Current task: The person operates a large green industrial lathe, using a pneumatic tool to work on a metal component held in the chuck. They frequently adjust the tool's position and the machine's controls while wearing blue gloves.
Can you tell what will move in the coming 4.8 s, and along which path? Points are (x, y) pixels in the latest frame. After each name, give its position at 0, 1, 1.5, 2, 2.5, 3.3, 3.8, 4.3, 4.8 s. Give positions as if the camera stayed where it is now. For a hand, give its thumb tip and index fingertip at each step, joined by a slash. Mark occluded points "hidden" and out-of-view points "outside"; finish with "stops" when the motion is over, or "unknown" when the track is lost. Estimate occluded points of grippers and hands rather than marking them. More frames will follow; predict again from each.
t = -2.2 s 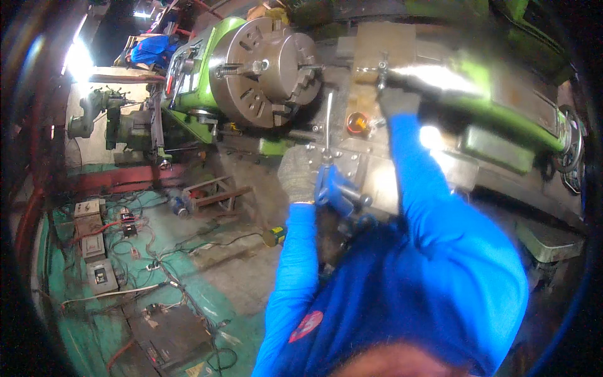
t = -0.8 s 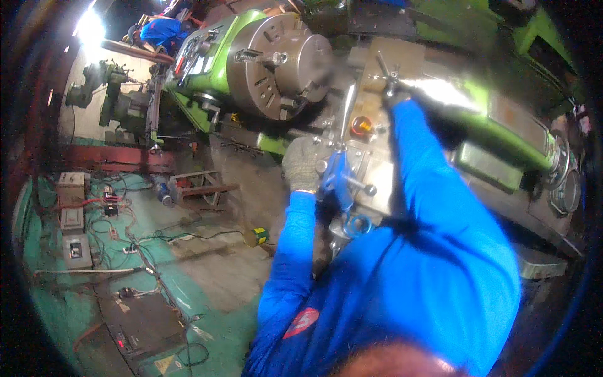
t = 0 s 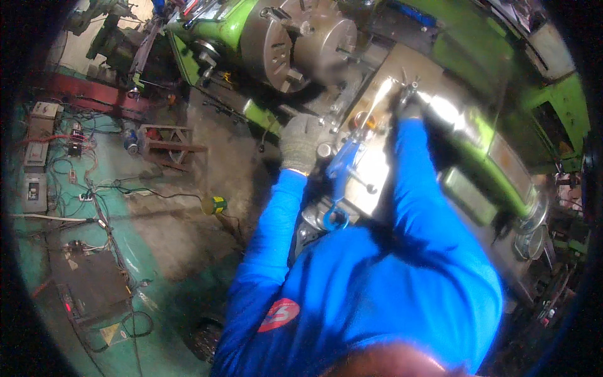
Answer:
steel tap wrench with tap: (409, 90) (406, 89) (405, 90) (407, 94) (418, 103) (414, 97) stops
left hand: (321, 129)/(316, 123) (316, 129)/(310, 124) (322, 131)/(313, 123) (337, 110)/(332, 94) (393, 84)/(398, 79) (399, 83)/(405, 89) (396, 87)/(403, 86) (395, 84)/(398, 85) (395, 81)/(400, 85)
right hand: (392, 90)/(392, 96) (387, 102)/(383, 103) (397, 101)/(393, 99) (411, 102)/(402, 98) (417, 112)/(405, 101) (417, 103)/(403, 92) (415, 108)/(405, 94) (413, 110)/(405, 101) (411, 109)/(402, 98)

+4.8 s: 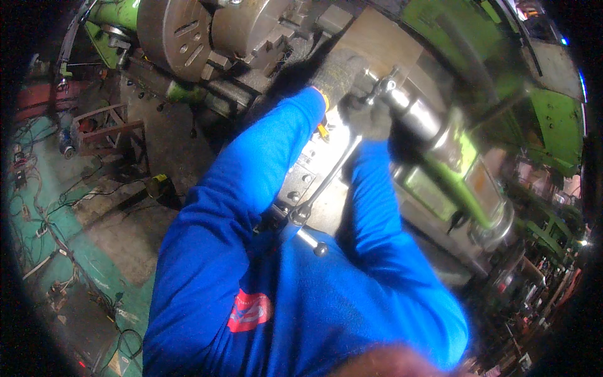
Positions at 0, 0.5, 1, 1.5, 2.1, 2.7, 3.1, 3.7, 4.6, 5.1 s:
left hand: (362, 63)/(367, 67) (363, 63)/(367, 67) (359, 56)/(360, 58) (364, 57)/(366, 61) (365, 62)/(366, 65) (367, 62)/(369, 67) (368, 59)/(371, 67) (358, 47)/(360, 54) (364, 56)/(364, 66) (366, 79)/(369, 73)
right hand: (376, 94)/(366, 79) (375, 92)/(361, 79) (377, 91)/(365, 79) (377, 93)/(369, 80) (376, 90)/(368, 76) (379, 90)/(372, 82) (382, 90)/(368, 78) (359, 89)/(361, 79) (371, 87)/(362, 86) (374, 91)/(368, 78)

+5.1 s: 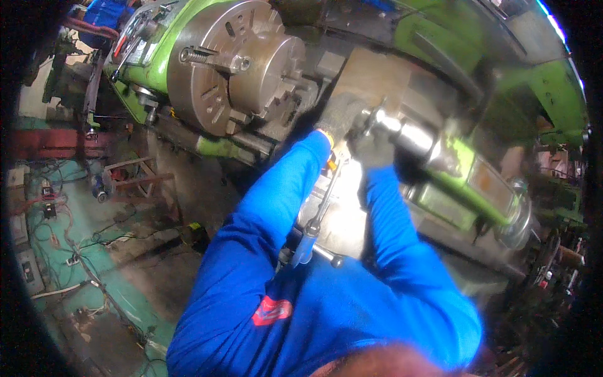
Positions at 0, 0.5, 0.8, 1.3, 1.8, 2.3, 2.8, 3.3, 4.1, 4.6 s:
steel tap wrench with tap: (374, 117) (375, 117) (374, 118) (374, 116) (374, 116) (381, 113) (388, 119) stops
left hand: (365, 114)/(366, 108) (360, 112)/(365, 105) (361, 111)/(363, 106) (348, 93)/(349, 93) (349, 88)/(350, 91) (360, 98)/(358, 101) (371, 125)/(372, 122) (364, 130)/(367, 126) (370, 128)/(370, 126) (364, 128)/(360, 127)
right hand: (375, 123)/(368, 112) (371, 124)/(362, 116) (370, 122)/(362, 114) (443, 129)/(438, 128) (431, 110)/(436, 111) (433, 109)/(445, 111) (439, 110)/(452, 112) stops

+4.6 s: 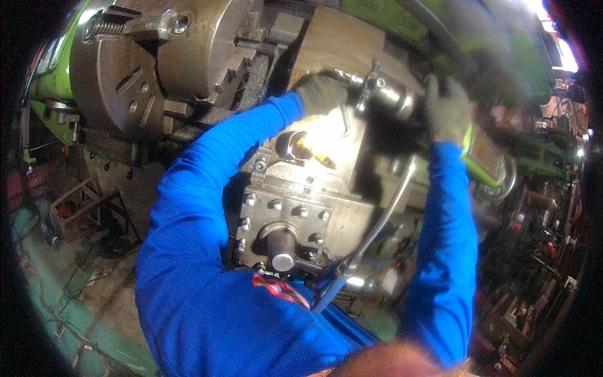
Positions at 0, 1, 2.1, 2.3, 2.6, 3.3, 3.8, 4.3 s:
left hand: (333, 99)/(328, 99) (298, 107)/(301, 91) (270, 211)/(261, 190) (270, 210)/(265, 193) (277, 219)/(269, 209) (280, 210)/(273, 204) (267, 208)/(265, 193) (257, 211)/(253, 190)
right hand: (433, 77)/(446, 79) (432, 74)/(440, 76) (345, 133)/(339, 122) (344, 131)/(342, 121) (375, 126)/(374, 118) (398, 83)/(404, 70) (366, 114)/(364, 104) (345, 146)/(338, 125)

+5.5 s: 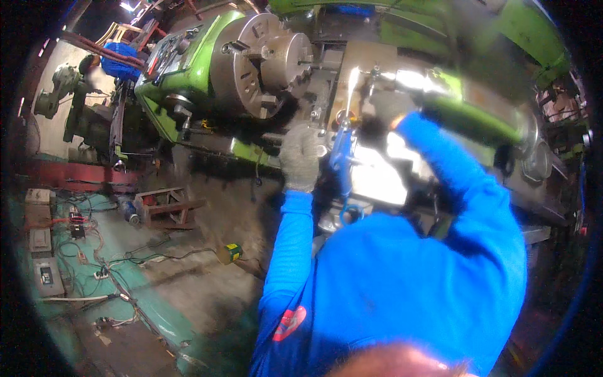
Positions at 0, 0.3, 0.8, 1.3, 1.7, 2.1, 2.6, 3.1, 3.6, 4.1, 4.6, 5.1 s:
right hand: (377, 105)/(375, 102) (376, 112)/(372, 103) (370, 104)/(369, 99) (362, 86)/(371, 90) (364, 90)/(363, 89) (363, 85)/(363, 85) (362, 87)/(364, 84) (359, 88)/(361, 86) (365, 86)/(362, 85) (367, 88)/(363, 90) (363, 86)/(364, 91) (383, 90)/(381, 88)

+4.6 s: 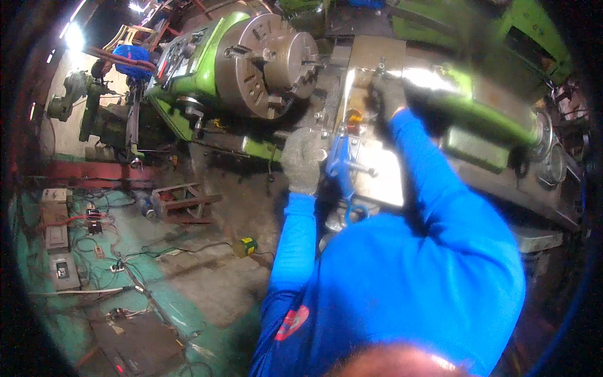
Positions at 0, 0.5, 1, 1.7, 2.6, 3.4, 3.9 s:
right hand: (372, 84)/(373, 89) (392, 89)/(390, 86) (437, 89)/(441, 83) (400, 46)/(392, 42) (392, 55)/(391, 57) (398, 42)/(402, 42) (395, 56)/(391, 59)

